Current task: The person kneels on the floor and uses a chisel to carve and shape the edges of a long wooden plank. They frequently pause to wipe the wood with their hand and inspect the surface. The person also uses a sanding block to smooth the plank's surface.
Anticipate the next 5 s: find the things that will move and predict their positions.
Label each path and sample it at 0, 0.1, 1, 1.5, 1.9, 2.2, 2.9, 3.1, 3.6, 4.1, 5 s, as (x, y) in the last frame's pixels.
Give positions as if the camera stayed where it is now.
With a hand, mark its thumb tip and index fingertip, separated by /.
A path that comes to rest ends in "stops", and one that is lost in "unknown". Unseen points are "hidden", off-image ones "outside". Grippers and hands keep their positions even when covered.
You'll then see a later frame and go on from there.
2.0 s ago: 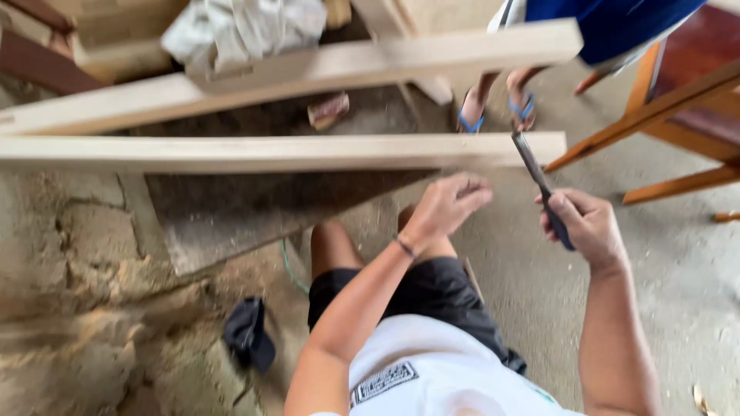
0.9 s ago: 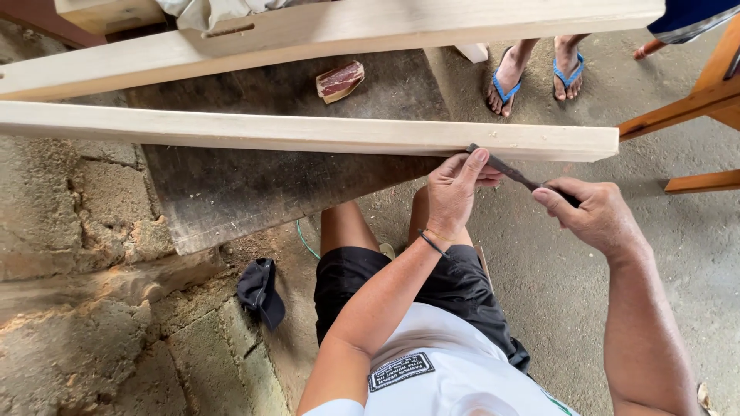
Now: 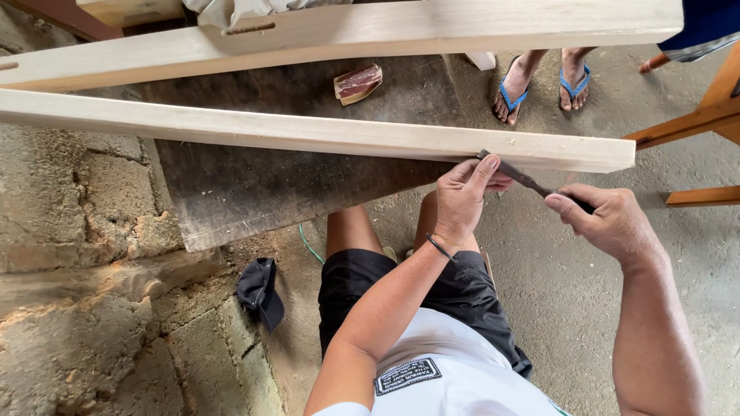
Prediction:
chisel with blue handle: (541, 190) (537, 189) (499, 183) (585, 200) (588, 201) (577, 199) (579, 197) (575, 199) (563, 193) (542, 190) (515, 188)
left hand: (494, 160)/(500, 168) (489, 159)/(496, 168) (449, 157)/(456, 164) (543, 167)/(549, 170) (545, 166)/(550, 175) (532, 164)/(537, 173) (534, 165)/(537, 173) (530, 166)/(536, 174) (517, 163)/(523, 170) (493, 162)/(497, 169) (467, 162)/(473, 167)
right hand: (551, 201)/(561, 220) (546, 201)/(558, 219) (506, 195)/(510, 200) (593, 211)/(599, 232) (595, 211)/(603, 234) (583, 207)/(591, 229) (585, 207)/(592, 228) (580, 206)/(592, 230) (569, 202)/(580, 225) (550, 199)/(559, 218) (523, 198)/(525, 207)

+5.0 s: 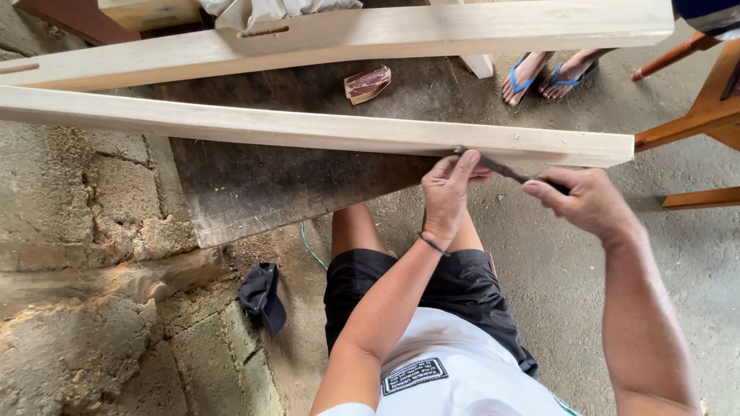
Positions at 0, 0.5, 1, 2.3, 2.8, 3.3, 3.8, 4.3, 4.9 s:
chisel with blue handle: (520, 179) (439, 181) (433, 176) (442, 174) (454, 173) (495, 174) (504, 174) (505, 177) (516, 176)
left hand: (473, 155)/(479, 160) (438, 186)/(441, 181) (433, 179)/(437, 177) (439, 176)/(444, 174) (453, 175)/(456, 173) (493, 176)/(496, 174) (503, 178)/(505, 174) (504, 180)/(506, 177) (514, 178)/(515, 175)
right hand: (528, 189)/(531, 198) (473, 185)/(469, 172) (466, 155)/(461, 163) (477, 155)/(472, 162) (489, 155)/(483, 163) (534, 158)/(528, 165) (540, 159)/(534, 166) (541, 163)/(535, 169) (554, 160)/(547, 169)

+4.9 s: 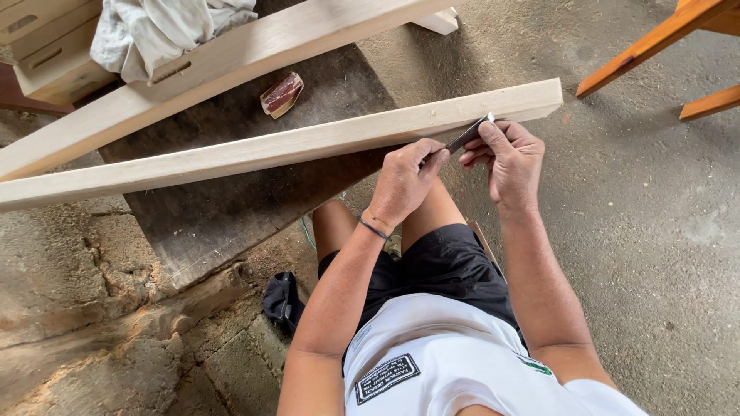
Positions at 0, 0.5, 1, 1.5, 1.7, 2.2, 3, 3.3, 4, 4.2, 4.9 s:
chisel with blue handle: (449, 150) (444, 149) (467, 144) (472, 142) (509, 138) (279, 152) (226, 184) (206, 206) (225, 110) (230, 104) (230, 104)
folded sandpaper block: (281, 95) (281, 95) (281, 95) (281, 95) (281, 95) (281, 95) (281, 95) (273, 97) (490, 103) (526, 111) (454, 115)
left hand: (444, 153)/(446, 150) (444, 153)/(445, 150) (467, 145)/(468, 142) (474, 146)/(475, 142) (506, 142)/(508, 135) (289, 148)/(279, 136) (229, 175)/(232, 173) (176, 188)/(180, 178) (154, 120)/(194, 110) (180, 123)/(120, 110) (347, 154)/(297, 136)
right hand: (483, 124)/(480, 134) (481, 124)/(478, 133) (508, 120)/(504, 130) (514, 118)/(511, 128) (553, 111)/(549, 125) (394, 181)/(398, 139) (443, 77)/(450, 69) (276, 103)/(265, 89) (476, 112)/(477, 105) (507, 126)/(501, 107) (440, 130)/(428, 115)

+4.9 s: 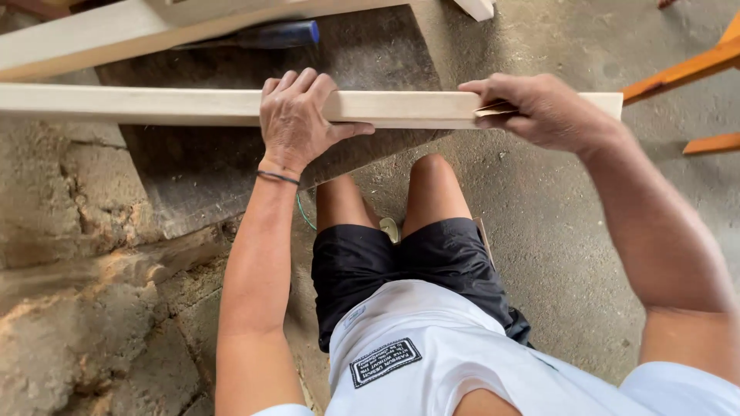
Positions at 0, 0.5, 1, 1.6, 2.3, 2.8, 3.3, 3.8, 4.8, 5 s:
folded sandpaper block: (496, 110) (508, 108) (502, 112) (485, 114) (528, 111) (530, 111) (601, 108) (617, 111) (615, 121) (568, 117)
right hand: (481, 123)/(471, 104) (495, 119)/(471, 84) (487, 124)/(465, 86) (466, 124)/(450, 87) (525, 117)/(498, 84) (522, 121)/(499, 87) (588, 119)/(568, 84) (599, 124)/(627, 125) (592, 135)/(598, 132) (552, 128)/(550, 116)

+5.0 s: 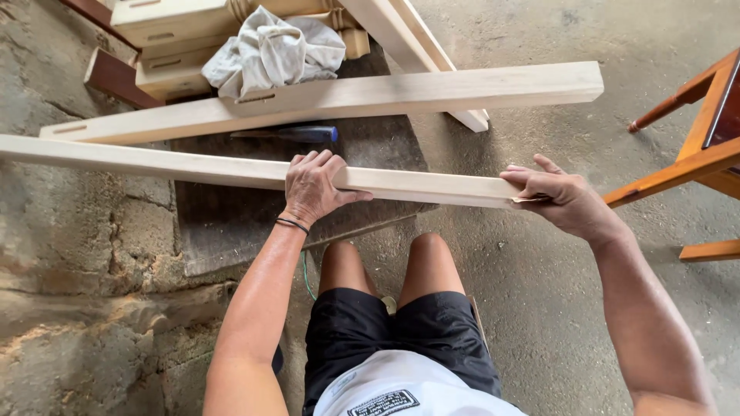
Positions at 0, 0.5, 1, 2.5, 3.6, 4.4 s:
folded sandpaper block: (531, 199) (497, 189) (453, 186) (474, 190) (569, 197) (505, 190)
long pale wooden plank: (289, 176) (286, 173) (278, 172) (260, 173) (285, 178) (276, 175)
left hand: (374, 197)/(337, 176) (371, 197)/(343, 170) (371, 195)/(342, 169) (370, 198)/(336, 170) (367, 200)/(338, 172) (310, 194)/(286, 168)
right hand: (517, 205)/(515, 197) (481, 199)/(471, 174) (439, 196)/(433, 176) (462, 195)/(458, 184) (540, 205)/(549, 201) (496, 199)/(486, 174)

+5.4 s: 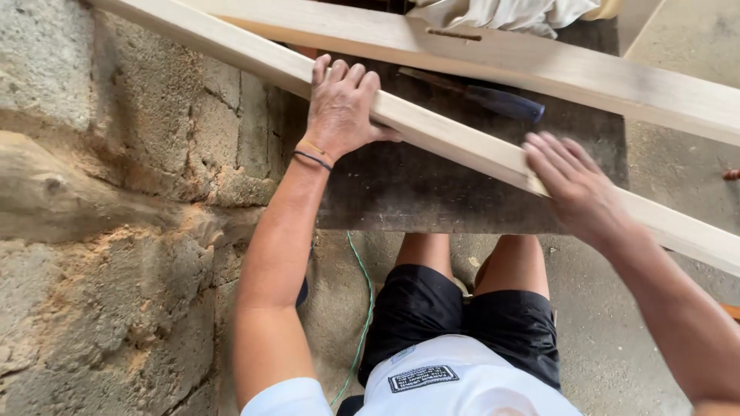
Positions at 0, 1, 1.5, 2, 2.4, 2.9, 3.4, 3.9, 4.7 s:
folded sandpaper block: (536, 183) (406, 132) (392, 118) (432, 153) (498, 196) (458, 181) (365, 164) (323, 151) (309, 155)
long pale wooden plank: (422, 127) (423, 130) (417, 128) (442, 144) (482, 181) (480, 172) (474, 170) (484, 175) (458, 192)
left hand: (407, 143)/(369, 91) (405, 134)/(369, 92) (389, 132)/(371, 94) (206, 68)/(213, 84) (188, 122)/(183, 105) (191, 127)/(182, 115) (181, 136)/(183, 105) (166, 126)/(187, 113) (155, 140)/(189, 116)
right hand: (561, 181)/(526, 148) (431, 126)/(400, 94) (406, 122)/(397, 91) (438, 150)/(437, 118) (502, 195)/(499, 162) (474, 175)/(454, 144) (376, 156)/(360, 126) (337, 150)/(323, 115) (315, 164)/(302, 127)

